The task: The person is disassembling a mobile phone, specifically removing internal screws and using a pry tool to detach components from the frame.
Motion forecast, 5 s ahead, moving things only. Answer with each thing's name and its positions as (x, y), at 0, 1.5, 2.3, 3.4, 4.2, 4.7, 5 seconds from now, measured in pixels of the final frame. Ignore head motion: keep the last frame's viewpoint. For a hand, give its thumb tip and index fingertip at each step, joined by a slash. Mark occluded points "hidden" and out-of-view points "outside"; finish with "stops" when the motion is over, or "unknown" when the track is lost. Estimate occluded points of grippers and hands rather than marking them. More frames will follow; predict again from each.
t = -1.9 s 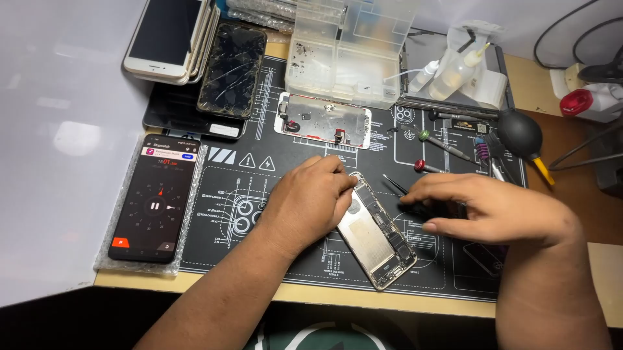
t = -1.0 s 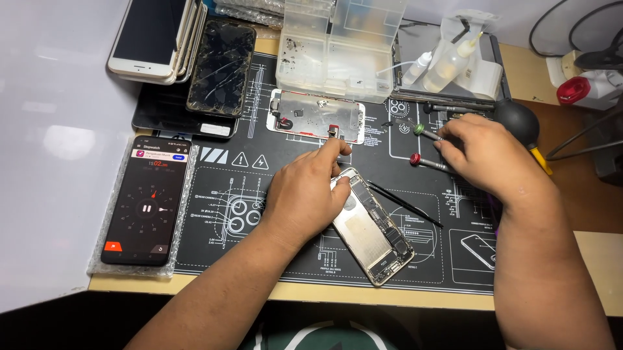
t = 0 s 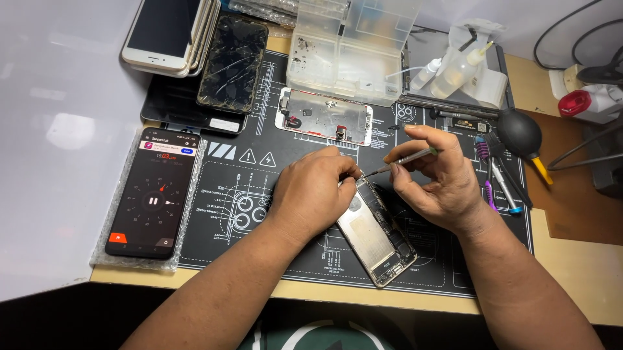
green-capped screwdriver: (401, 161) (389, 170) (385, 167) (459, 130) (454, 157) stops
left hand: (347, 179)/(354, 179) (349, 181)/(357, 176) (352, 177)/(361, 173) (352, 181)/(351, 163) (355, 172)/(353, 170) (354, 184)/(360, 177) (346, 187)/(355, 181)
right hand: (395, 167)/(409, 126) (385, 174)/(378, 136) (387, 163)/(389, 127) (444, 142)/(499, 90) (442, 160)/(432, 147) stops

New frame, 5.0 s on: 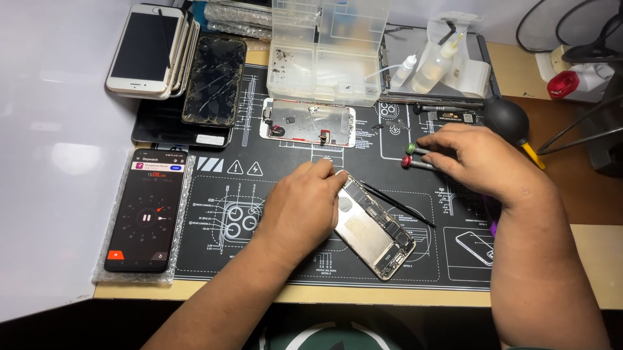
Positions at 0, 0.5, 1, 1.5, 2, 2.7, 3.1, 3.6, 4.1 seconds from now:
black tweezers: (399, 205) (399, 205) (399, 205) (399, 205) (399, 205) (399, 205) (399, 205) (399, 205) (391, 195)
left hand: (332, 190)/(341, 183) (329, 195)/(339, 183) (315, 180)/(337, 151) (311, 173)/(325, 148) (316, 180)/(327, 166) (328, 192)/(338, 186) (323, 184)/(336, 183) stops
right hand: (427, 157)/(418, 142) (422, 150)/(415, 130) (397, 170)/(392, 154) (369, 183)/(345, 174) (362, 191)/(342, 177) (362, 194)/(341, 177) (394, 164)/(372, 153) (453, 157)/(442, 152) (405, 205)/(416, 203)

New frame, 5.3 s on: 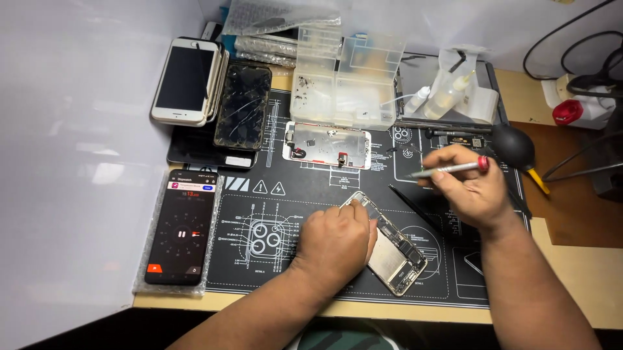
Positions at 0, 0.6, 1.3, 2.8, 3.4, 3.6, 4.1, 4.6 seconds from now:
red-capped screwdriver: (451, 169) (422, 144) (380, 136) (375, 196) (359, 192) (372, 175) (372, 170) (385, 174)
left hand: (374, 222)/(357, 203) (374, 240)/(356, 202) (370, 252)/(355, 201) (361, 248)/(352, 204) (355, 249)/(350, 206) (360, 249)/(352, 203) (363, 235)/(352, 203) (354, 211)/(351, 204)
right hand: (435, 173)/(426, 164) (399, 151)/(395, 143) (366, 148)/(362, 142) (371, 207)/(365, 201) (364, 206)/(361, 198) (374, 191)/(374, 194) (374, 185)/(378, 190) (380, 187)/(376, 187)

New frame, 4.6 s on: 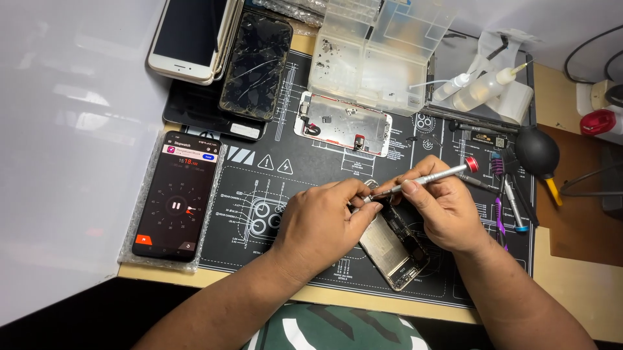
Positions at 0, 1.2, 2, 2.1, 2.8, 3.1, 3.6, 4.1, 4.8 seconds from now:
red-capped screwdriver: (431, 178) (436, 181) (407, 186) (406, 186) (403, 191) (394, 190) (385, 181) stops
left hand: (372, 204)/(368, 196) (367, 200)/(366, 201) (378, 229)/(366, 218) (379, 230)/(366, 218) (376, 228)/(365, 216) (371, 226)/(365, 219) (371, 228)/(364, 221) (381, 236)/(371, 190) (382, 233)/(370, 196)
right hand: (403, 182)/(398, 181) (405, 187)/(403, 185) (383, 191)/(383, 189) (382, 191)/(385, 191) (379, 196)/(378, 190) (372, 196)/(376, 191) (376, 195)/(419, 163) (391, 190)/(390, 171) (381, 188)/(387, 167)

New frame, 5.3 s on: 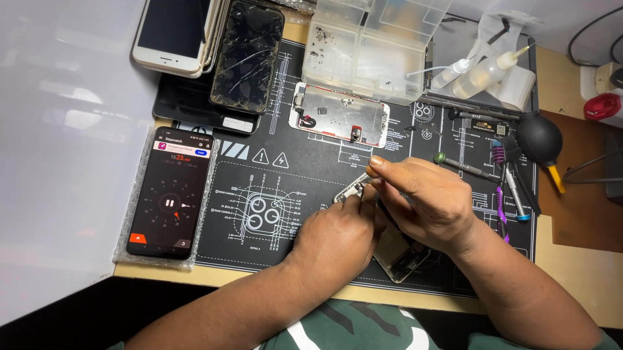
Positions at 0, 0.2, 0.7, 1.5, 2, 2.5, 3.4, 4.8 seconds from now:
opened phone frame with logic board: (386, 230) (387, 231) (386, 229) (388, 227) (392, 227) (382, 232) (371, 207) (367, 200)
red-capped screwdriver: (374, 174) (376, 174) (472, 155) (466, 158) (479, 159) (454, 180) stops
left hand: (372, 223)/(367, 196) (370, 224)/(364, 218) (381, 227)/(372, 184) (385, 231)/(372, 177) (384, 257)/(377, 168) (381, 267)/(390, 173) (347, 236)/(357, 163) (335, 226)/(334, 145)
right hand: (383, 181)/(376, 162) (381, 179)/(379, 158) (464, 158)/(520, 110) (460, 165)/(490, 112) (479, 162)/(475, 137) (439, 180)/(426, 156) (437, 181)/(428, 151) (438, 161)/(434, 145)

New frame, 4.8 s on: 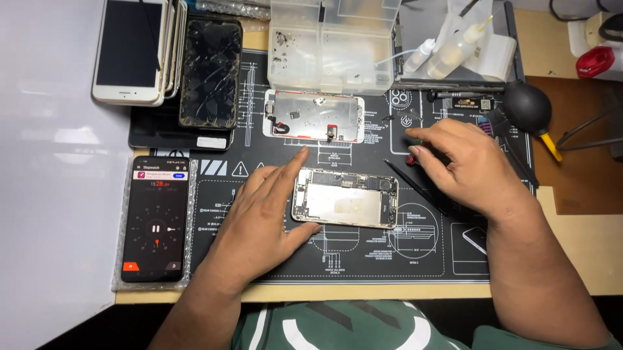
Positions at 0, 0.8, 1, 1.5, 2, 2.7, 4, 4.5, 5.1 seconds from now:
opened phone frame with logic board: (346, 198) (355, 201) (357, 201) (352, 203) (360, 209) (357, 224) stops
small metal bracket: (294, 115) (294, 115) (294, 115) (294, 115) hidden hidden (319, 205) hidden hidden
left hand: (318, 228)/(304, 149) (323, 229)/(314, 157) (314, 212)/(322, 163) (319, 208)/(300, 186) (318, 207)/(312, 178) (270, 182)/(281, 167) (291, 200)/(301, 196) (302, 209)/(305, 214) (309, 214)/(307, 220)
right hand: (415, 150)/(409, 133) (453, 131)/(448, 121) (423, 136)/(418, 124) (331, 116)/(331, 110) (304, 122)/(307, 116) (328, 174)/(328, 166) (335, 213)/(333, 208) (332, 214)/(325, 208) (334, 216)/(323, 207)

